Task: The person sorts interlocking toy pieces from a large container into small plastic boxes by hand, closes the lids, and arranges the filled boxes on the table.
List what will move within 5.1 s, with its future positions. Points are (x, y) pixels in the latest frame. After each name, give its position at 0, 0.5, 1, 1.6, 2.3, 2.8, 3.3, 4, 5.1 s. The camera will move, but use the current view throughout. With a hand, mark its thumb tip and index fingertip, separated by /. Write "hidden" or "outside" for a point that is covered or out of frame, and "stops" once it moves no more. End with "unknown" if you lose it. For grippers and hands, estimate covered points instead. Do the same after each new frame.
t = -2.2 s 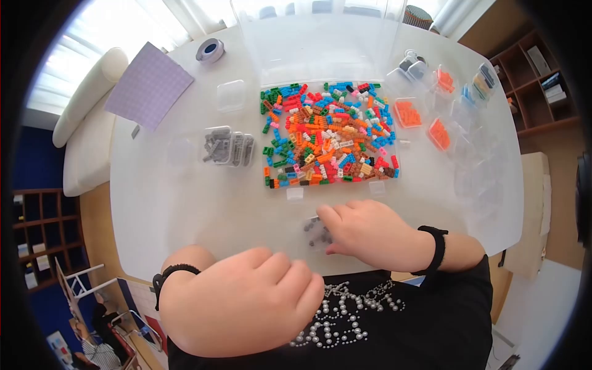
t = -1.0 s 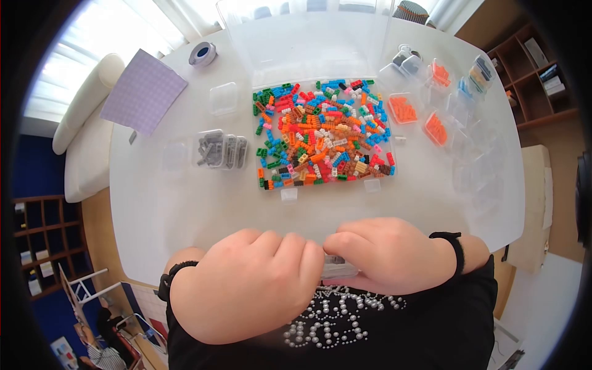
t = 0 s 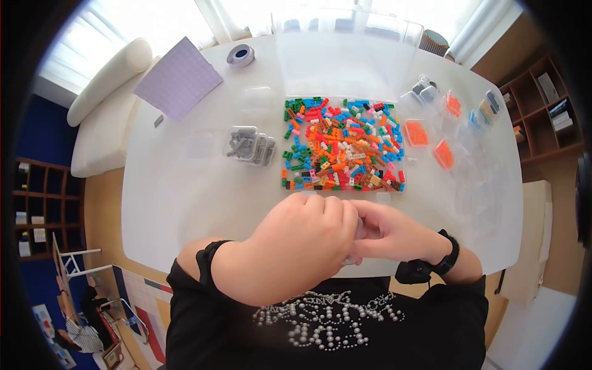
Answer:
small clear box of gray pieces: (354, 239) (339, 240) (340, 241) (343, 224) (215, 106) (240, 125) (235, 118) (235, 118) (235, 112)
stack of clear boxes of gray pieces: (253, 147) (253, 147) (253, 147) (253, 147) (253, 147) (253, 147) (253, 147) (240, 121) (241, 124)
empty small clear box: (258, 99) (258, 99) (258, 99) (258, 99) (258, 99) (258, 99) (258, 99) (256, 89) (276, 202)
left hand: (327, 256)/(326, 221) (337, 257)/(335, 213) (334, 261)/(346, 208) (337, 253)/(339, 199) (231, 129)/(226, 76) (241, 142)/(245, 102) (219, 159)/(212, 132) (237, 140)/(233, 140) (241, 140)/(240, 112)
right hand: (342, 250)/(330, 226) (347, 262)/(344, 218) (348, 253)/(348, 223) (346, 234)/(345, 207) (351, 219)/(344, 200) (352, 214)/(346, 201) (329, 164)/(326, 152) (270, 106)/(262, 97) (278, 173)/(277, 145)

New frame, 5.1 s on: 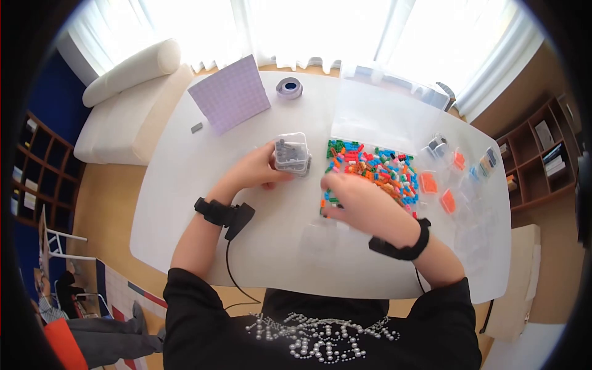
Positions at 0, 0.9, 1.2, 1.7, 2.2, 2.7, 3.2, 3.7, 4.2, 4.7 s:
small clear box of gray pieces: (291, 151) (301, 154) (301, 154) (298, 147) (297, 123) stops
stack of clear boxes of gray pieces: (296, 164) (299, 166) (300, 166) (301, 162) (298, 138) stops
small clear box of orange pieces: (448, 201) (448, 201) (448, 201) (448, 201) (448, 201) (449, 202) (450, 210) (433, 177) (435, 185) (437, 191)
left hand: (290, 177)/(289, 149) (298, 182)/(298, 146) (298, 183)/(301, 148) (294, 176)/(295, 152) (294, 149)/(294, 130) (275, 176)/(272, 159) (287, 205)/(287, 198) stops
right hand: (326, 214)/(328, 190) (303, 172)/(306, 137) (305, 175)/(303, 136) (355, 195)/(353, 147) (450, 245)/(459, 221) (451, 220)/(457, 203) (448, 218)/(454, 199) (438, 188)/(431, 163) (436, 194)/(435, 171) (425, 187)/(444, 174)

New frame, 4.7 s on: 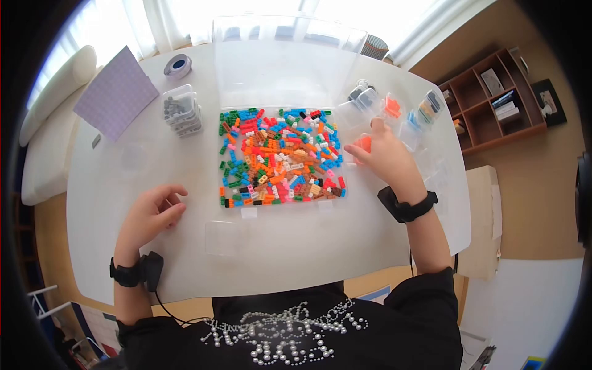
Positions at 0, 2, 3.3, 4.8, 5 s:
small clear hinged box: hidden hidden (306, 254) (284, 269) (290, 269)
left hand: (181, 206)/(184, 198) (180, 207)/(183, 197) (287, 262)/(304, 227) (277, 285)/(312, 265) (270, 283)/(314, 260)
right hand: (350, 145)/(373, 126) (400, 133)/(400, 108) (308, 282)/(299, 229) (290, 218)/(297, 223) (282, 185)/(283, 181)

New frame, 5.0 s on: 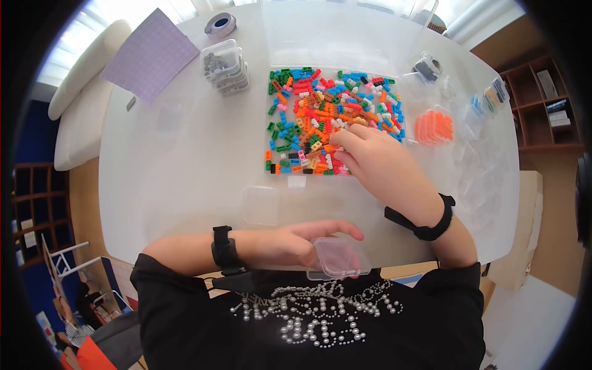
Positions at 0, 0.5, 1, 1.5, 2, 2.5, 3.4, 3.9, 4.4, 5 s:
small clear hinged box: (338, 258) (325, 247) (330, 234) (327, 235) (342, 224) stops
pair of orange toy bricks: hidden hidden (360, 161) (324, 224) (331, 218) stops
left hand: (311, 267)/(362, 245) (327, 230)/(357, 242) (320, 199)/(349, 213) (318, 204)/(344, 207) (327, 264)/(329, 263) (262, 159)/(263, 152) (270, 169)/(275, 164) (269, 169)/(274, 164) (282, 170)/(288, 162) (294, 174)/(299, 164)
right hand: (338, 156)/(340, 151) (338, 155)/(335, 145) (362, 173)/(359, 159) (349, 230)/(343, 200) (369, 193)/(368, 180) (341, 170)/(342, 159) (343, 151)/(335, 145) (331, 175)/(325, 170) (334, 168)/(329, 163) (370, 214)/(370, 204)

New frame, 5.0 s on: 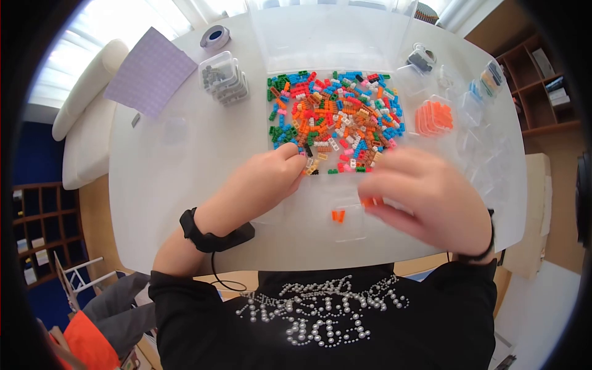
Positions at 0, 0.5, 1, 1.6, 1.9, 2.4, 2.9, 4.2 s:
pair of orange toy bricks: (372, 201) (352, 220) stops
left hand: (298, 175)/(301, 165) (298, 175)/(302, 166) (295, 174)/(296, 168) (301, 173)/(294, 170) (300, 174)/(300, 170) (353, 253)/(362, 242) (285, 190)/(263, 178) (279, 181)/(264, 176)
right hand: (372, 207)/(371, 196) (366, 241)/(361, 223) (394, 226)/(394, 221) (399, 214)/(398, 212) (398, 215)/(398, 213) (398, 217)/(397, 213) (402, 188)/(410, 173) (405, 190)/(411, 171)

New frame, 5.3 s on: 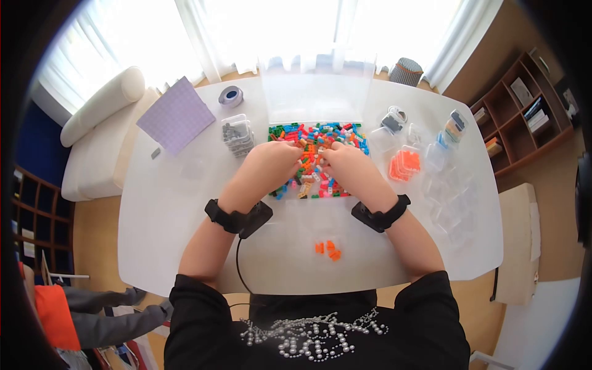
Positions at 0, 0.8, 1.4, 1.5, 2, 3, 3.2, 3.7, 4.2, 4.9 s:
left hand: (297, 164)/(293, 160) (302, 170)/(298, 169) (302, 169)/(299, 167) (301, 171)/(300, 168) (299, 171)/(299, 169) (323, 269)/(326, 259) (304, 197)/(301, 193) (292, 165)/(288, 163) (290, 167)/(286, 164) (288, 170)/(286, 166)
right hand: (325, 167)/(327, 162) (324, 159)/(327, 157) (323, 161)/(325, 159) (323, 160)/(324, 158) (345, 271)/(344, 264) (363, 222)/(372, 212) (364, 215)/(372, 205) (358, 202)/(359, 190) (311, 167)/(309, 167) (311, 162)/(310, 157)

